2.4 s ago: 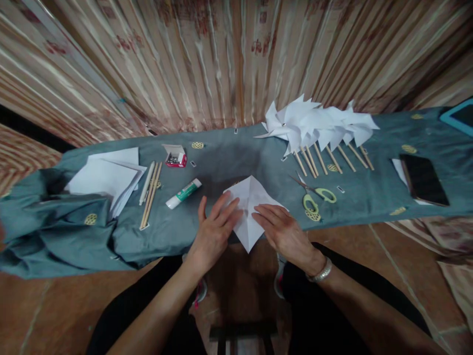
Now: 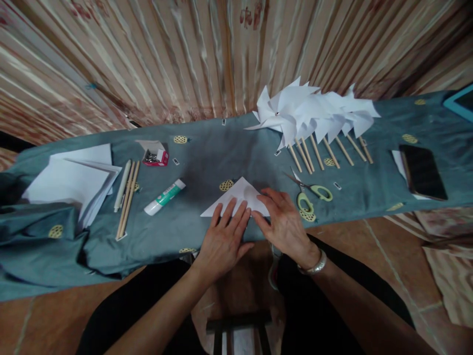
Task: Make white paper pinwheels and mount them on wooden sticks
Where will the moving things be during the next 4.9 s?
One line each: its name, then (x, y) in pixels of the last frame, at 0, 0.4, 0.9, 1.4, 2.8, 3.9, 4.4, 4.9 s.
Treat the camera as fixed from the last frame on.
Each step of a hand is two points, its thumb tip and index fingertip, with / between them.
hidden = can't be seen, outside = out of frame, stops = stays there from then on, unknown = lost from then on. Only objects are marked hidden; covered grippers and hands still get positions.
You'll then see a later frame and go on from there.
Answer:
white square paper sheet: (241, 198) (240, 198) (243, 201) (242, 202) (210, 196) (234, 181) (211, 174) (201, 173)
left hand: (255, 244)/(250, 211) (252, 242)/(250, 211) (223, 242)/(222, 214) (210, 246)/(207, 218) (188, 202)/(195, 194) (214, 185)/(211, 180) (189, 178)/(185, 175) (177, 178)/(172, 173)
right hand: (254, 211)/(254, 198) (254, 212)/(254, 198) (268, 213)/(265, 199) (282, 214)/(273, 201) (240, 211)/(236, 210) (232, 195)/(235, 185) (301, 191)/(303, 183) (308, 206)/(309, 197)

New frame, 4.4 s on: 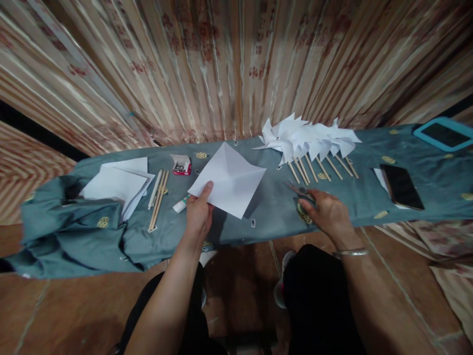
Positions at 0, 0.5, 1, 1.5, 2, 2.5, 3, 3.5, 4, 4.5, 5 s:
white square paper sheet: (229, 179) (222, 178) (211, 170) (219, 168) (224, 169) (225, 169) (224, 170) (224, 169) (223, 170) (223, 170) (232, 175)
green-handled scissors: (304, 200) (304, 203) (262, 214) (250, 225) stops
left hand: (213, 182)/(209, 180) (206, 181)/(202, 178) (192, 178)/(191, 175) (201, 175)/(201, 173) (207, 177)/(207, 175) (208, 177)/(207, 176) (208, 177)/(207, 175) (207, 177)/(206, 175) (207, 176)/(205, 175) (206, 178)/(205, 175) (215, 178)/(214, 178)
right hand: (298, 196)/(300, 191) (306, 210)/(306, 204) (265, 215)/(256, 217) (252, 236)/(238, 224) (252, 230)/(238, 222) (251, 230)/(238, 221) (251, 230)/(239, 222) (249, 231)/(238, 222) (246, 234)/(238, 223) (245, 233)/(240, 224) (248, 229)/(241, 222)

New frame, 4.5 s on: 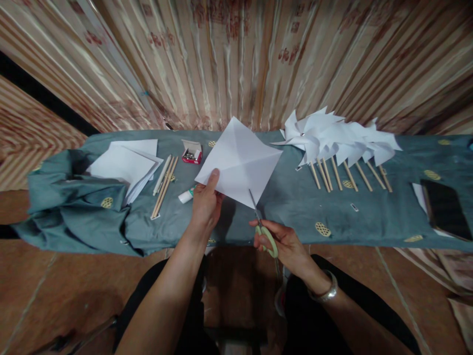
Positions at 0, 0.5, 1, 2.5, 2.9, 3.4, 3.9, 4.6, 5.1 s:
white square paper sheet: (239, 163) (249, 169) (250, 170) (258, 177) (258, 177) (259, 177) (258, 178) (247, 183) (265, 216)
green-handled scissors: (262, 228) (265, 226) (266, 225) (269, 222) (269, 222) (269, 221) (268, 221) (315, 227) (303, 211)
left hand: (219, 168)/(219, 166) (230, 171)/(228, 171) (232, 172)/(229, 172) (239, 177)/(237, 177) (239, 177)/(236, 177) (240, 177)/(238, 178) (240, 177)/(237, 178) (228, 178)/(226, 178) (254, 198)/(250, 203)
right hand: (256, 236)/(250, 225) (259, 233)/(251, 222) (258, 232)/(253, 221) (263, 228)/(261, 222) (262, 228)/(262, 221) (263, 226)/(263, 224) (262, 226)/(262, 222) (315, 237)/(298, 224) (288, 223)/(291, 211)

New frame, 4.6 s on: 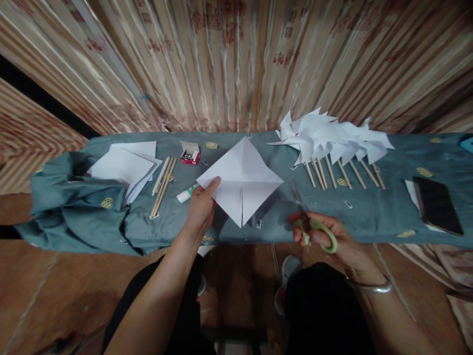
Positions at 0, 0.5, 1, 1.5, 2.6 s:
white square paper sheet: (242, 181) (260, 213) (264, 179) (247, 179) (238, 167)
green-handled scissors: (307, 222) (297, 208) (291, 189) (279, 192) (257, 228)
left hand: (224, 176)/(222, 177) (249, 195)/(246, 201) (274, 203)/(267, 189) (254, 194)/(248, 187) (244, 182)/(237, 179)
right hand: (307, 231)/(292, 220) (283, 219)/(285, 208) (273, 194)/(281, 186) (262, 199)/(269, 194) (248, 234)/(245, 231)

